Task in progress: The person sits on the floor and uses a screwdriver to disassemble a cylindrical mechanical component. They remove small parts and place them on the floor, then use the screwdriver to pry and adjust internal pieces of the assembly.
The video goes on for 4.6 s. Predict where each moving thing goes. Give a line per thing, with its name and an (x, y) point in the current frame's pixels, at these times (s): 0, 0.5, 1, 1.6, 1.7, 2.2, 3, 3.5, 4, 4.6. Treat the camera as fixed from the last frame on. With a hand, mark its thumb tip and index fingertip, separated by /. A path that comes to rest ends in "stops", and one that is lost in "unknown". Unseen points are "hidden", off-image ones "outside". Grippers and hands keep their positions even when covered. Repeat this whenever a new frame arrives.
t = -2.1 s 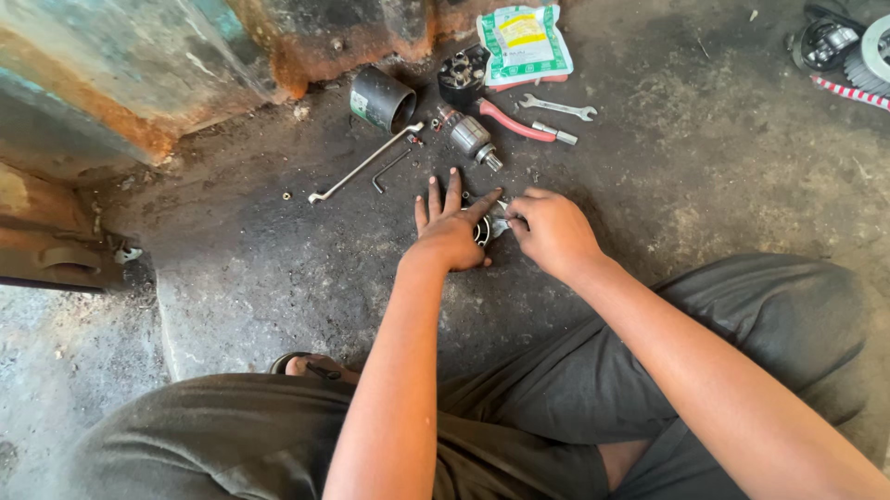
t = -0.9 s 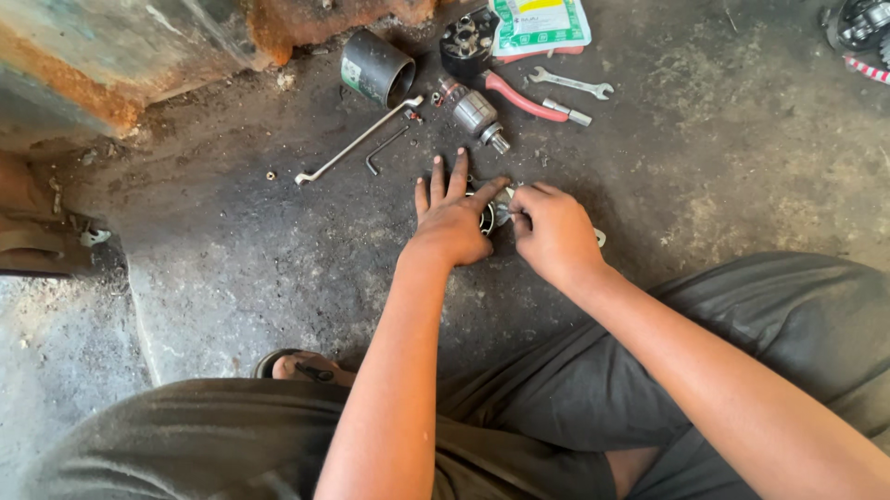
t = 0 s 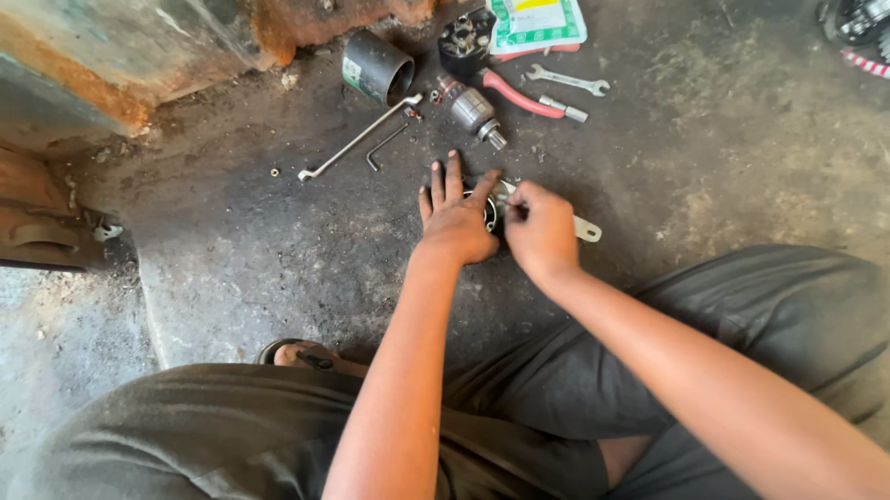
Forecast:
left hand: (492, 237)/(496, 173) (500, 232)/(492, 164) (503, 227)/(491, 167) (496, 228)/(489, 165) (496, 228)/(488, 163) (494, 234)/(489, 163) (494, 231)/(479, 156) stops

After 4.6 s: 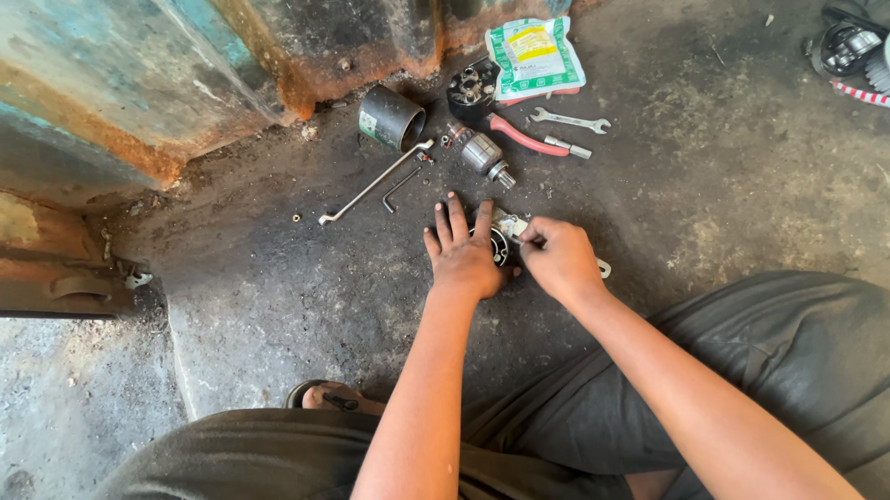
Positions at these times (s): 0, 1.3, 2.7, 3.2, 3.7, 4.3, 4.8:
small thin screwdriver: (526, 240) (521, 242) (517, 240) (527, 244) (524, 239) (521, 244) (555, 202)
left hand: (517, 276)/(483, 198) (516, 277)/(486, 198) (488, 262)/(478, 199) (523, 280)/(480, 204) (521, 276)/(480, 199) (512, 270)/(477, 197) (477, 249)/(486, 191)
right hand: (526, 244)/(524, 238) (528, 246)/(528, 237) (528, 250)/(522, 240) (531, 247)/(530, 237) (536, 247)/(532, 238) (528, 250)/(525, 244) (557, 203)/(561, 200)

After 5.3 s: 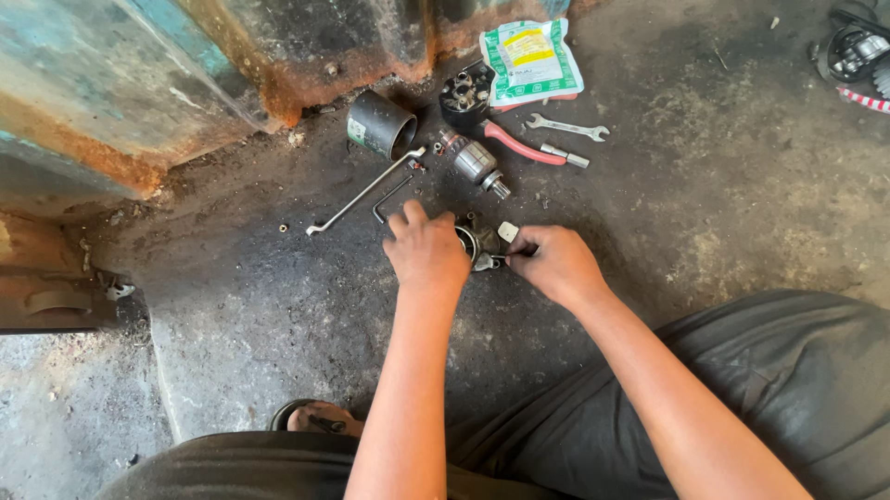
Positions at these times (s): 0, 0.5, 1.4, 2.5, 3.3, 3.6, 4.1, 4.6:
left hand: (450, 252)/(443, 227) (463, 259)/(461, 214) (466, 255)/(472, 227) (475, 251)/(471, 229) (477, 264)/(477, 233) (478, 261)/(479, 216) (473, 261)/(475, 231) (472, 251)/(469, 239)

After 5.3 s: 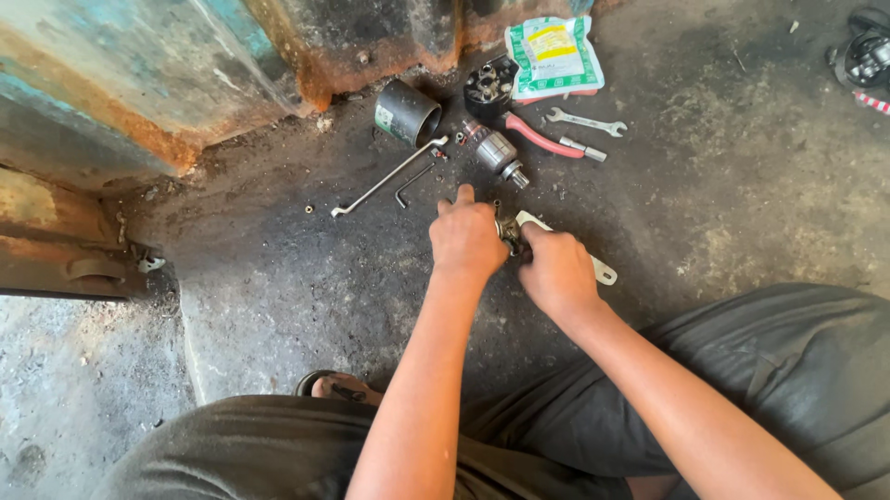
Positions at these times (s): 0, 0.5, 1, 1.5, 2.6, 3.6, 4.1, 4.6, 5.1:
small thin screwdriver: (523, 249) (522, 247) (521, 245) (525, 249) (529, 248) (523, 246) (528, 242) (541, 234) (534, 243)
right hand: (533, 261)/(527, 246) (531, 263)/(526, 247) (531, 251)/(527, 239) (536, 260)/(528, 240) (538, 259)/(527, 246) (528, 254)/(520, 240) (534, 242)/(531, 223) (535, 238)/(538, 228) (532, 246)/(533, 239)

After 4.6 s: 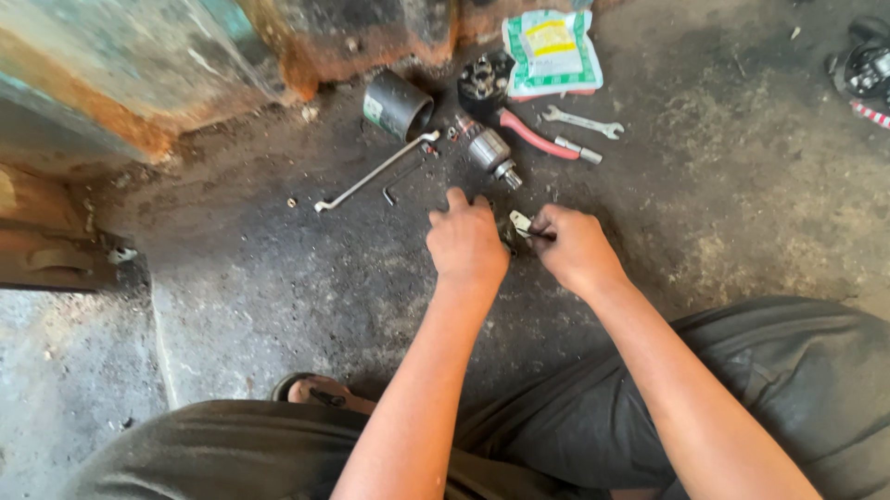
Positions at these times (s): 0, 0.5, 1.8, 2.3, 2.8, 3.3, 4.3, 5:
small thin screwdriver: (537, 233) (529, 243) (547, 220) (535, 235) (529, 237) (525, 240) stops
left hand: (488, 243)/(479, 214) (487, 245)/(485, 220) (490, 244)/(483, 217) (504, 230)/(461, 203) (478, 237)/(465, 207) (486, 257)/(454, 204) (487, 247)/(463, 204) (480, 242)/(463, 196)
right hand: (531, 238)/(533, 227) (527, 246)/(528, 239) (546, 221)/(550, 213) (534, 243)/(532, 232) (529, 245)/(528, 235) (523, 246)/(523, 233) (521, 238)/(519, 227) (518, 248)/(522, 237)

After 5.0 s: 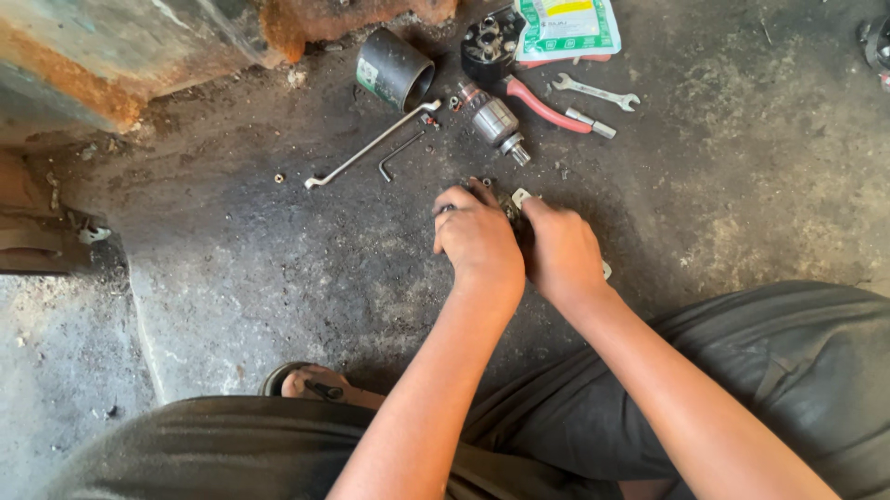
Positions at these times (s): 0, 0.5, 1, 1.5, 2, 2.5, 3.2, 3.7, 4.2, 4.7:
round metal motor end housing: (505, 212) (506, 213) (505, 211) (505, 210) (508, 213) (509, 212) (508, 213) (507, 210) (496, 207) (485, 243)
small thin screwdriver: (524, 226) (529, 233) (523, 227) (523, 221) (525, 218) (528, 222) (529, 225) (526, 228) (536, 237) (547, 247)
left hand: (482, 227)/(462, 176) (481, 225)/(466, 172) (483, 218)/(470, 183) (485, 222)/(468, 186) (489, 230)/(465, 191) (487, 225)/(462, 192) (490, 230)/(463, 198) (490, 221)/(468, 194) (474, 217)/(465, 205) (468, 269)/(469, 213)
right hand: (524, 235)/(529, 224) (534, 238)/(530, 228) (527, 230)/(525, 222) (532, 228)/(523, 213) (530, 222)/(527, 214) (532, 226)/(528, 216) (534, 228)/(525, 212) (532, 233)/(528, 221) (503, 252)/(510, 223) (552, 249)/(551, 240)

